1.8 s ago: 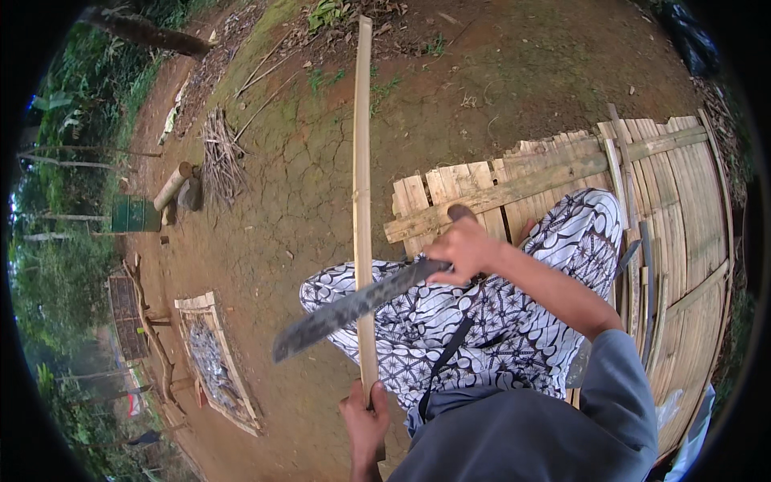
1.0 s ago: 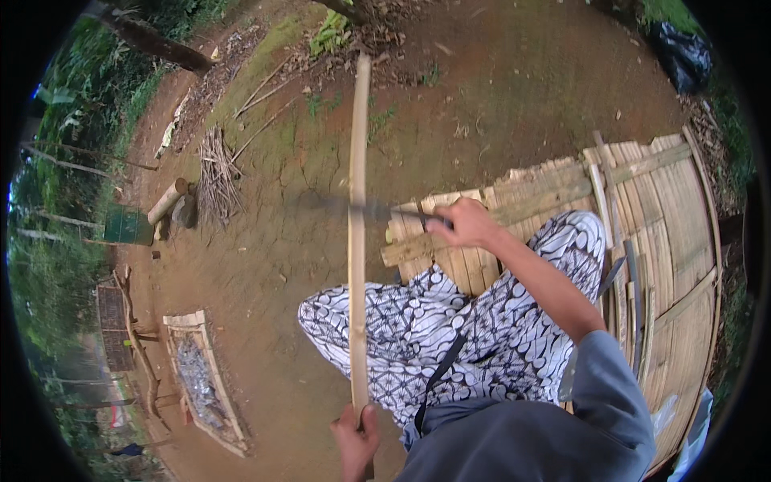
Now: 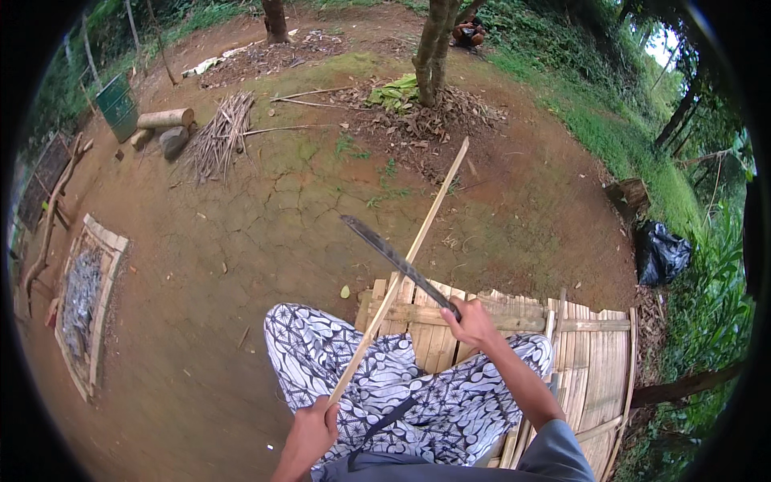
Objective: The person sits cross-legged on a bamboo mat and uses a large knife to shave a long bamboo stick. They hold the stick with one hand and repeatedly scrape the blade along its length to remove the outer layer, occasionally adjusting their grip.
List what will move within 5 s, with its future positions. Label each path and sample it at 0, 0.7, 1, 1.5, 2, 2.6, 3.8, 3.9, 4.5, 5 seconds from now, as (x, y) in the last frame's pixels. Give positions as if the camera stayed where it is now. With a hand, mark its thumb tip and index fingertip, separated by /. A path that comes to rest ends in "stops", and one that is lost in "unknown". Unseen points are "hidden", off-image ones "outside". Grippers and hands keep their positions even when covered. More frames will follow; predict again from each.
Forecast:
large dark machete knife: (405, 268) (424, 267) (391, 356) (428, 291) (441, 267) (400, 280) (404, 334) (448, 256) (477, 240) (465, 257)
long flat bamboo strip: (399, 277) (405, 280) (417, 270) (434, 261) (423, 263) (421, 264) (449, 260) (446, 275) (456, 278) (452, 285)
left hand: (338, 407)/(330, 410) (346, 413)/(341, 414) (345, 410)/(337, 413) (357, 404)/(358, 399) (350, 405)/(352, 402) (353, 392)/(353, 373) (349, 400)/(350, 401) (352, 411)/(356, 413) (351, 419)/(347, 418) (324, 426)/(330, 416)
right hand: (438, 320)/(445, 316) (452, 310)/(463, 310) (441, 344)/(452, 331) (458, 318)/(471, 316) (460, 310)/(470, 309) (439, 319)/(456, 316) (456, 328)/(466, 309) (482, 279)/(494, 278) (499, 280)/(508, 284) (499, 295)/(507, 296)

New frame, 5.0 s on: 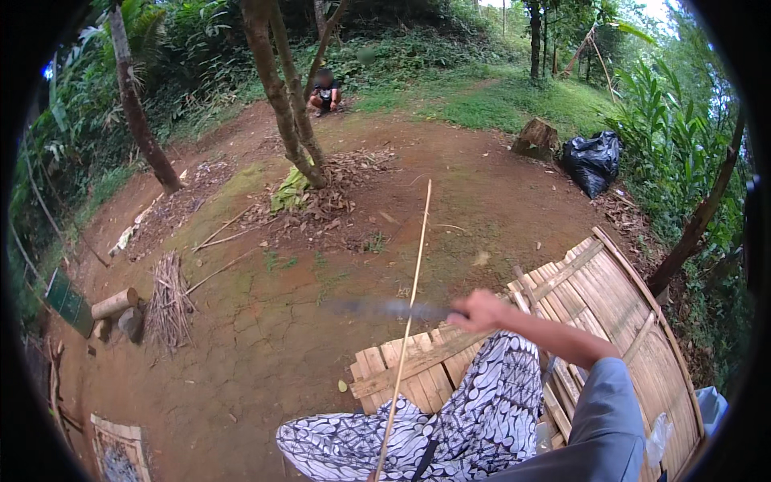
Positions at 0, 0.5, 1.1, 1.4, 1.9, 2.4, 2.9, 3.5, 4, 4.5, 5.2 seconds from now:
large dark machete knife: (404, 310) (480, 209) (396, 311) (378, 364) (394, 307) (368, 405) (384, 246) (377, 349) (385, 396) (383, 391) (373, 382)
long flat bamboo strip: (406, 337) (440, 352) (383, 310) (345, 303) (316, 304) (359, 298) (357, 324) (374, 323) (375, 327) (376, 335) (344, 334)
left hand: outside outside (371, 464)/(378, 468) (368, 446)/(375, 454) (377, 450)/(381, 441) (388, 447)/(400, 451) (383, 462)/(394, 468) (384, 462)/(388, 466) (384, 461)/(388, 465) (376, 461)/(370, 452) (360, 459)/(341, 445)
right hand: (449, 321)/(460, 315) (496, 232)/(510, 244) (438, 332)/(450, 332) (430, 370)/(443, 363) (441, 343)/(451, 350) (428, 393)/(438, 376) (428, 281)/(448, 284) (425, 358)/(438, 345) (434, 371)/(449, 355) (435, 382)/(447, 364) (432, 382)/(443, 367)

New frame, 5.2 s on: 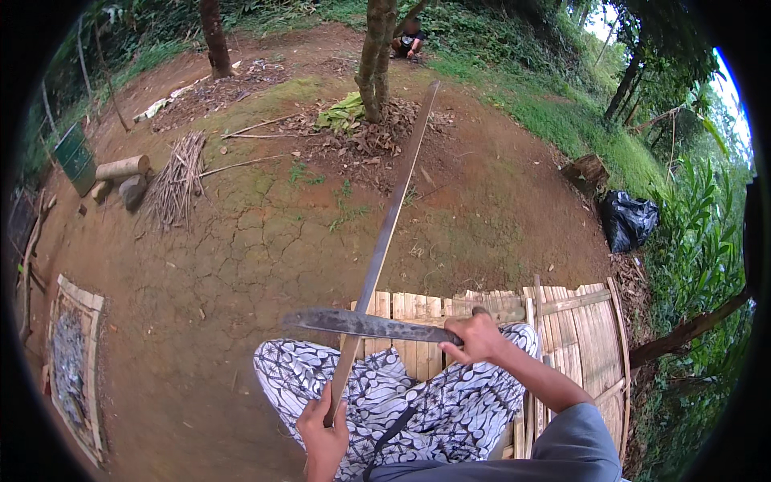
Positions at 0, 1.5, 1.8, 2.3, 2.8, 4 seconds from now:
large dark machete knife: (381, 328) (409, 288) (382, 347) (384, 356) (461, 223) (416, 261)
long flat bamboo strip: (375, 268) (435, 293) (414, 281) (418, 285) (402, 294) (387, 319)
left hand: (341, 406)/(327, 384) (355, 409)/(350, 421) (335, 410)/(334, 420) (335, 423)/(333, 427) (333, 427)/(328, 429) (366, 392)/(370, 410)
right hand: (441, 348)/(453, 338) (443, 331)/(456, 330) (442, 353)/(458, 340) (442, 344)/(456, 331) (458, 267)/(449, 282) (405, 315)/(408, 320)

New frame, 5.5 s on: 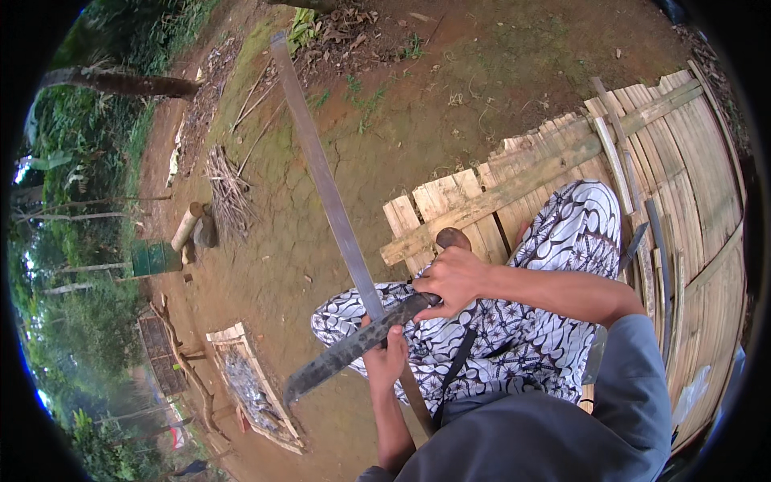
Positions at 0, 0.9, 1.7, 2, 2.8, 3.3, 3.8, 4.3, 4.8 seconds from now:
large dark machete knife: (367, 337) (362, 344) (367, 335) (362, 336) (371, 343) (344, 288) (378, 173) (346, 250) (355, 305)
long flat bamboo strip: (343, 231) (335, 240) (337, 236) (337, 238) (353, 243) (397, 252) (410, 226) (337, 237) (327, 217)
left hand: (393, 322)/(391, 322) (392, 322)/(385, 325) (417, 329)/(392, 328) (412, 330)/(389, 330) (413, 339)/(399, 333) (428, 342)/(427, 332) (409, 336)/(424, 358) (367, 356)/(380, 375) (357, 346)/(374, 370)
right hand: (421, 319)/(430, 286) (418, 330)/(430, 300) (417, 318)/(430, 286) (414, 323)/(430, 291) (423, 320)/(431, 288) (408, 304)/(424, 283) (409, 253)/(423, 249) (409, 266)/(427, 248) (416, 290)/(428, 258)

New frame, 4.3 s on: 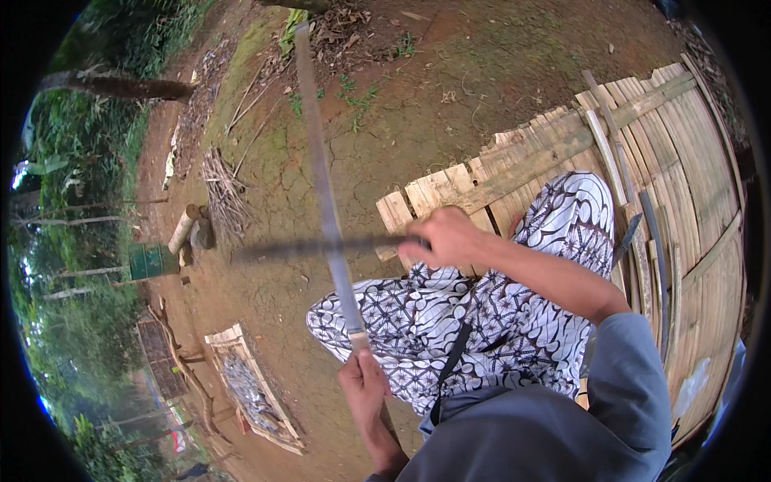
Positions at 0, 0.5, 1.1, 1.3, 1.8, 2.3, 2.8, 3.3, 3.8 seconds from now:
large dark machete knife: (340, 245) (349, 299) (331, 214) (363, 340) (336, 279) (335, 208) (355, 324) (333, 228) (342, 290)
long flat bamboo strip: (331, 231) (321, 212) (296, 211) (320, 199) (321, 209) (326, 214) (322, 197) (313, 216) (324, 209)
left hand: (362, 350)/(376, 370) (352, 341)/(369, 364) (346, 351)/(368, 373) (362, 332)/(377, 345) (363, 333)/(378, 352) (391, 341)/(380, 355) (387, 336)/(374, 335) (387, 335)/(379, 348) (398, 337)/(386, 349)
right hand: (403, 259)/(421, 241) (410, 283)/(422, 251) (404, 243)/(423, 234) (418, 313)/(420, 279) (406, 279)/(418, 260) (405, 234)/(426, 228) (419, 292)/(424, 265) (406, 246)/(424, 234) (408, 283)/(421, 259)

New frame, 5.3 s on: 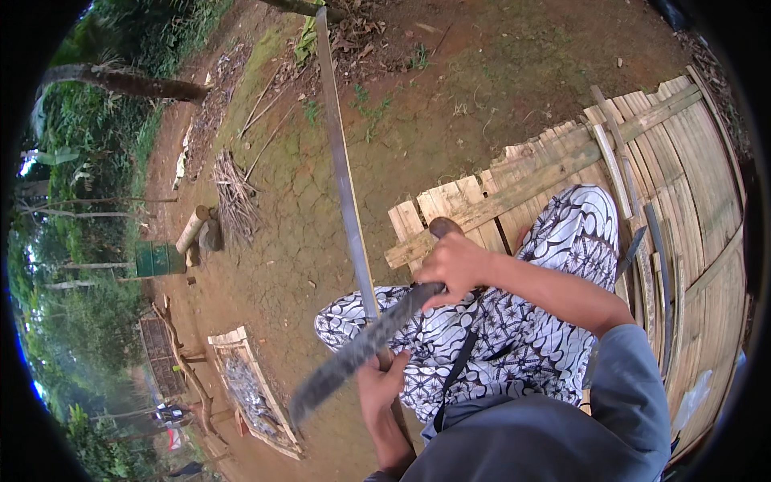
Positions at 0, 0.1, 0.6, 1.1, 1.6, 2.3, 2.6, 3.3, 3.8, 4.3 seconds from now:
large dark machete knife: (369, 342) (356, 290) (349, 305) (362, 334) (353, 290) (354, 236) (369, 341) (357, 263) (359, 274) (353, 210)
long flat bamboo strip: (351, 217) (339, 226) (330, 224) (346, 212) (342, 217) (341, 228) (341, 218) (346, 222) (340, 218) (334, 223)
right hand: (425, 308)/(433, 281) (419, 283)/(434, 262) (414, 294)/(425, 269) (418, 302)/(431, 277) (418, 282)/(433, 262) (420, 253)/(437, 236) (421, 303)/(428, 274) (422, 266)/(437, 247) (424, 270)/(443, 249) (417, 244)/(437, 234)

